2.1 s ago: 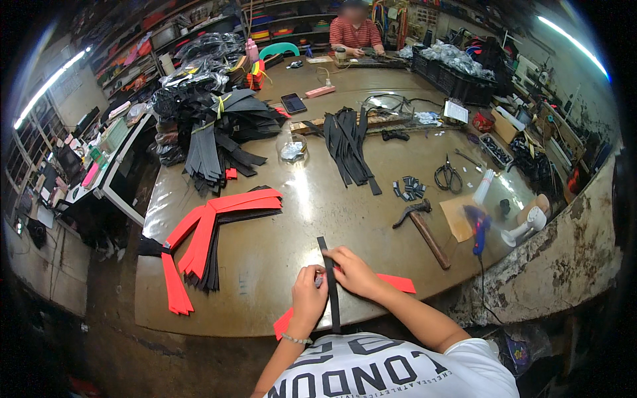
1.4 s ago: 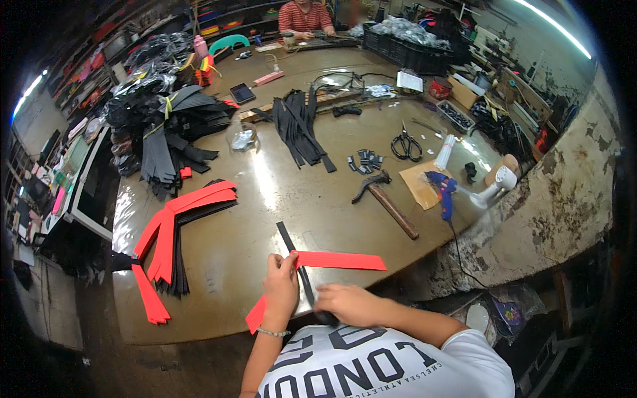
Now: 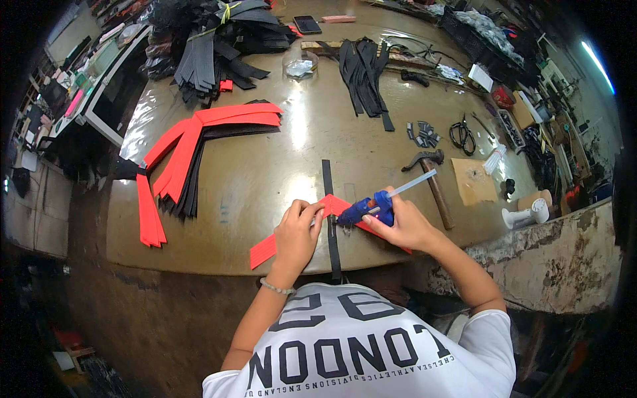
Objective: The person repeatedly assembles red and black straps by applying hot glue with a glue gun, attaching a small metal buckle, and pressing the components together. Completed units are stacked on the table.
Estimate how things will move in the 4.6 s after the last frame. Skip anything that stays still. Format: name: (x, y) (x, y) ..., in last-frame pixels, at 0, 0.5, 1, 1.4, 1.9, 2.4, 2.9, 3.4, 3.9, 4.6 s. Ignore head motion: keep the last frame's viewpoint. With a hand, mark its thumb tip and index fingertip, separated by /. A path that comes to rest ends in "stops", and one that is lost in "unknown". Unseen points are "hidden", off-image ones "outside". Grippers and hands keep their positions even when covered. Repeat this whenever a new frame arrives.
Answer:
blue hot glue gun: (370, 207) (490, 189) stops
bunch of small silver tags: (306, 218) (293, 211) (311, 230) (307, 208) (303, 214) (305, 217) (305, 223) (307, 232) (309, 223) (314, 212)
small silver tag: hidden hidden hidden (325, 200) (330, 195) (332, 206) (336, 217) (334, 221) (331, 219) (331, 207)
left hand: (321, 213)/(320, 208) (301, 205)/(305, 190) (307, 208)/(307, 187) (310, 196)/(310, 174) (322, 207)/(318, 195) (327, 209)/(326, 207) (329, 215)/(328, 207) (331, 224)/(330, 219) (327, 217)/(322, 214) (324, 209)/(317, 205)
right hand: (366, 221)/(376, 202) (484, 194)/(487, 205) (320, 226)/(311, 226) (331, 201)/(325, 201) (342, 203)/(337, 195) (339, 215)/(335, 200) (343, 220)/(336, 211) (341, 225)/(337, 220) (335, 214)/(337, 215) (343, 217)/(359, 210)

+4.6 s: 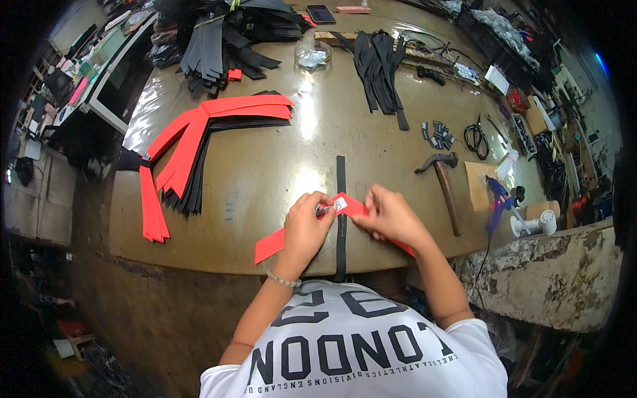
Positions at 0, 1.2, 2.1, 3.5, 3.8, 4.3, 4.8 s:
wooden-handled hammer: (447, 190) (447, 190) (377, 199) (452, 194) stops
black strap: (341, 231) (353, 214) (130, 152) stops
black strap: hidden hidden hidden hidden hidden (360, 99) (357, 145)
bunch of small silver tags: (322, 210) (335, 210) (312, 204) (118, 195) (184, 244) (294, 223) (319, 209)
small silver tag: (339, 204) hidden (139, 178) stops
left hand: (333, 208)/(326, 204) (343, 212)/(336, 200) (314, 202)/(316, 190) (121, 184)/(117, 184) (150, 205)/(154, 187) (306, 204)/(316, 201) (344, 205)/(339, 207)
right hand: (353, 217)/(370, 211) (350, 188)/(347, 183) (369, 210)/(378, 211) outside (474, 316)/(497, 296) (362, 122)/(358, 122) (346, 203)/(339, 215)

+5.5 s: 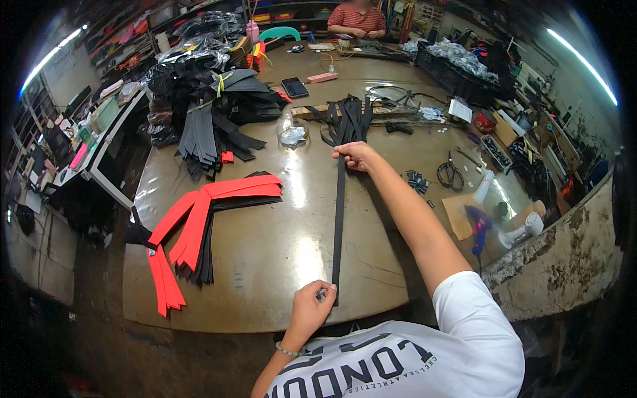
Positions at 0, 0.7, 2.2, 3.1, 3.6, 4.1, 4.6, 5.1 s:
blue hot glue gun: (479, 224) (479, 224) (484, 211) (364, 229) (486, 211) (485, 217) stops
black strap: (338, 224) (334, 241) stops
red V-shaped strap: hidden hidden hidden (207, 190) (205, 194) (245, 163) (334, 251) (333, 254)
bunch of small silver tags: (321, 295) (331, 314) (326, 316) (326, 316) (207, 225) (216, 186) (310, 262) (314, 265)
left hand: (333, 288)/(330, 291) (346, 308)/(336, 306) (347, 321)/(346, 308) (347, 321)/(345, 308) (219, 211)/(205, 205) (238, 176)/(229, 166) (325, 255)/(317, 254) (325, 260)/(316, 256)
right hand: (336, 148)/(334, 153) (316, 160)/(320, 148) (478, 218)/(483, 218) (366, 241)/(368, 218) (481, 216)/(486, 221) (448, 216)/(448, 197) (341, 251)/(344, 241) (340, 255)/(343, 249)

